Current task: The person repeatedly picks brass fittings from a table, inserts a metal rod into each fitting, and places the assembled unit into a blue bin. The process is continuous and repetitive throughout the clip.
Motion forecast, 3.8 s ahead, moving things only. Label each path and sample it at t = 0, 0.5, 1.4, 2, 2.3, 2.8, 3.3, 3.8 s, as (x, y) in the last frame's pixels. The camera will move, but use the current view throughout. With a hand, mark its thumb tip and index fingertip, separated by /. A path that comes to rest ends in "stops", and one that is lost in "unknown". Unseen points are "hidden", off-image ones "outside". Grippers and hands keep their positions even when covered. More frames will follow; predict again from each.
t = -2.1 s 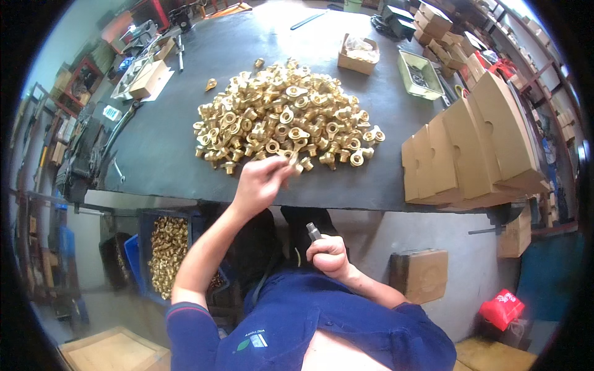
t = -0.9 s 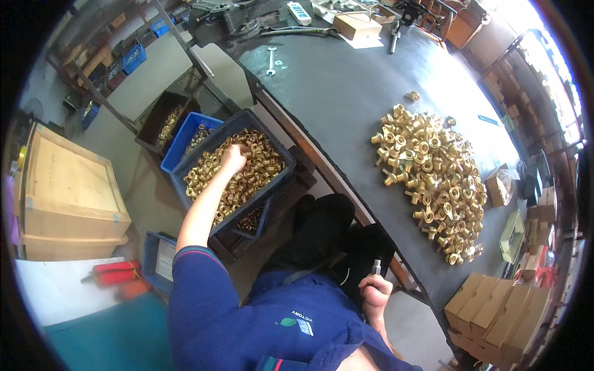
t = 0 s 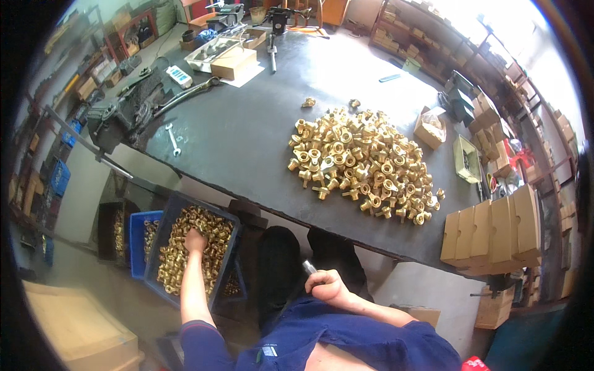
steel gauge rod: (310, 270) (312, 272) (365, 265) (365, 264) (356, 266) (326, 270) (335, 267) (330, 270)
brass fitting: hidden (282, 258) (338, 213) (342, 112) hidden hidden hidden hidden
left hand: (203, 237)/(198, 235) (280, 259)/(282, 256) (340, 216)/(340, 216) (343, 117)/(340, 113) (298, 139)/(296, 128) (198, 250)/(194, 249) (194, 222)/(187, 227) (207, 242)/(203, 236)
right hand: (314, 292)/(308, 290) (323, 296)/(317, 294) (373, 281)/(369, 285) (367, 283)/(364, 281) (361, 286)/(357, 284) (336, 289)/(330, 290) (342, 287)/(335, 285) (334, 290)/(328, 291)

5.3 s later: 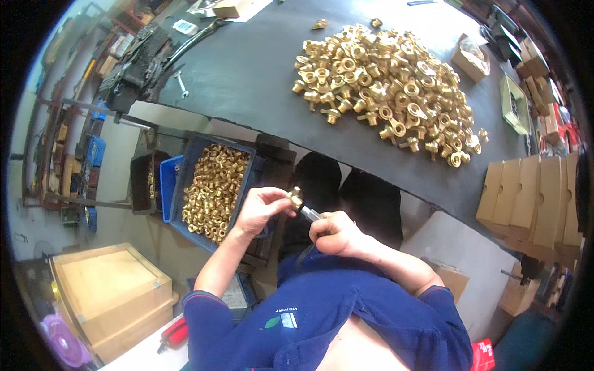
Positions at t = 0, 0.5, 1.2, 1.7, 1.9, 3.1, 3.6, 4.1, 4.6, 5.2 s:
steel gauge rod: (311, 215) (338, 204) (389, 202) (372, 204) (359, 204) (334, 212) (373, 192) (401, 202) (374, 204) (361, 208)
brass fitting: (295, 198) (329, 190) (388, 32) hidden hidden hidden hidden hidden hidden hidden
brass fitting: hidden hidden hidden hidden hidden (322, 199) (369, 150) (407, 34) hidden hidden
left hand: (289, 202)/(294, 199) (324, 194)/(329, 189) (386, 37)/(388, 36) (210, 167)/(212, 161) (222, 180)/(223, 177) (317, 200)/(322, 198) (363, 151)/(368, 154) (407, 39)/(410, 31) (218, 170)/(220, 164) (246, 170)/(242, 173)
right hand: (320, 246)/(318, 242) (352, 223)/(349, 227) (383, 230)/(377, 228) (373, 230)/(366, 229) (363, 230)/(355, 230) (335, 237)/(334, 233) (368, 216)/(365, 216) (393, 227)/(388, 227) (376, 228)/(370, 228) (364, 235)/(356, 233)

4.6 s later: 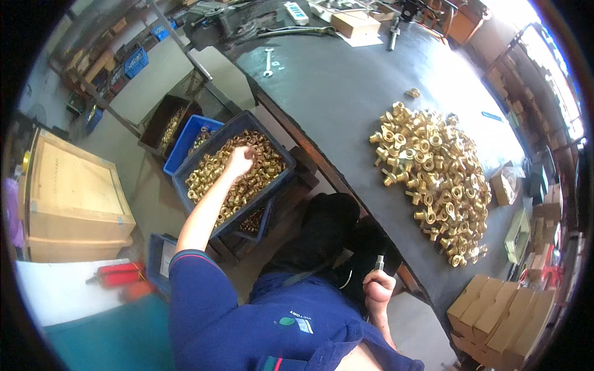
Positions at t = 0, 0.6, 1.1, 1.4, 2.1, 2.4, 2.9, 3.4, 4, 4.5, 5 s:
steel gauge rod: (379, 265) (367, 263) (362, 263) (344, 251) (368, 256) (390, 266) (390, 272) (371, 258) (368, 264) (362, 263) (351, 257)
brass fitting: hidden hidden (263, 161) (318, 200) (376, 223) (459, 161) hidden hidden hidden hidden hidden
brass fitting: hidden hidden hidden hidden hidden hidden hidden hidden hidden (260, 155) (349, 241)
left hand: (252, 158)/(256, 155) (271, 172)/(265, 172) (264, 161)/(264, 158) (312, 206)/(318, 199) (370, 226)/(375, 223) (458, 163)/(453, 156) (437, 145)/(442, 135) (263, 169)/(260, 166) (274, 164)/(270, 162) (259, 155)/(258, 150) (347, 237)/(348, 237)
right hand: (370, 285)/(365, 282) (358, 286)/(353, 282) (350, 285)/(348, 281) (334, 281)/(335, 275) (358, 279)/(355, 279) (376, 287)/(373, 285) (380, 292)/(377, 290) (365, 281)/(360, 278) (361, 283)/(357, 281) (353, 287)/(349, 283) (340, 281)/(340, 278)

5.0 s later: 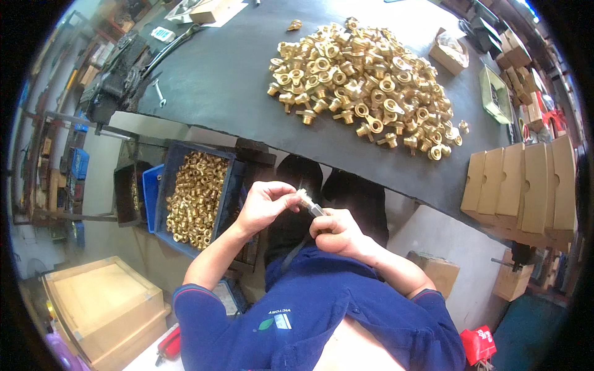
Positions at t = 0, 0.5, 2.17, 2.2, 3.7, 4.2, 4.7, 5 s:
steel gauge rod: (316, 211) (335, 208) (340, 207) (340, 208) (323, 215) (365, 195) (384, 198) (380, 201)
brass fitting: (303, 198) (322, 185) hidden hidden hidden hidden hidden hidden
brass fitting: hidden hidden hidden hidden (314, 204) (358, 149) hidden hidden
left hand: (298, 196)/(301, 196) (315, 185)/(323, 182) (233, 172)/(236, 164) (233, 172)/(236, 165) (311, 209)/(316, 204) (352, 152)/(355, 152) (392, 36)/(388, 34) (349, 46)/(347, 34)
right hand: (319, 240)/(318, 238) (347, 231)/(346, 235) (348, 233)/(342, 231) (348, 234)/(342, 232) (328, 239)/(325, 241) (358, 221)/(359, 222) (378, 225)/(373, 223) (378, 223)/(371, 223)

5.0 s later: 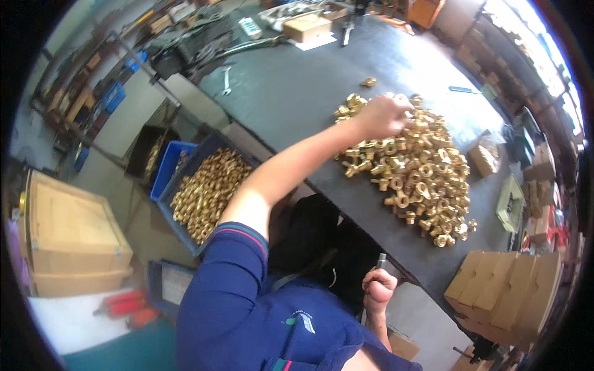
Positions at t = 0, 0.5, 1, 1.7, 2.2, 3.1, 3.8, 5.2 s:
steel gauge rod: (381, 263) (357, 249) (348, 253) (318, 252) (336, 259) (383, 265) (351, 254) (317, 253)
brass fitting: hidden hidden hidden (302, 222) (334, 248) hidden hidden hidden
left hand: (410, 124)/(413, 113) (228, 188)/(228, 183) (218, 202)/(221, 196) (296, 224)/(301, 221) (329, 251)/(334, 250) (435, 113)/(438, 110) (215, 193)/(222, 185) (301, 235)/(307, 235)
right hand: (371, 282)/(366, 280) (353, 273)/(346, 270) (345, 278)/(337, 274) (315, 281)/(314, 277) (330, 279)/(328, 279) (376, 286)/(373, 285) (350, 275)/(347, 275) (313, 282)/(313, 278)

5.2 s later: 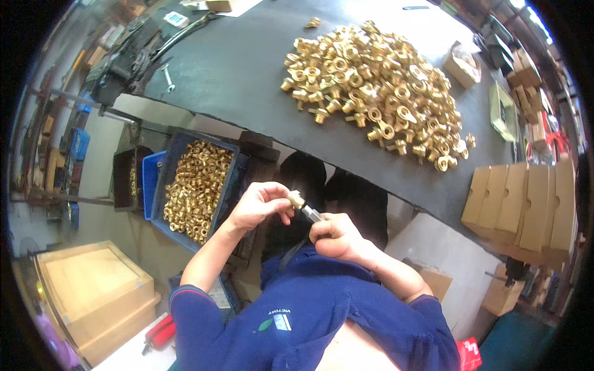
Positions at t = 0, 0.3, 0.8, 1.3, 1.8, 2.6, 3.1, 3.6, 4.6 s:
steel gauge rod: (313, 215) (328, 217) (342, 216) (354, 211) (382, 217) (346, 202) (346, 210) (323, 211) (363, 205)
brass fitting: (296, 199) (323, 203) (340, 201) (358, 114) hidden hidden hidden hidden (454, 61)
brass fitting: hidden hidden hidden hidden hidden hidden hidden (225, 165) (346, 154)
left hand: (289, 202)/(295, 199) (311, 207)/(316, 203) (324, 204)/(330, 200) (334, 118)/(339, 118) (421, 58)/(426, 58) (210, 186)/(209, 177) (222, 178)/(216, 177) (223, 168)/(227, 163) (348, 153)/(346, 155)
right hand: (318, 247)/(318, 243) (329, 245)/(328, 244) (356, 228)/(359, 235) (359, 233)/(359, 237) (383, 240)/(377, 239) (357, 226)/(349, 225) (356, 233)/(348, 231) (334, 238)/(323, 238) (388, 211)/(376, 228)

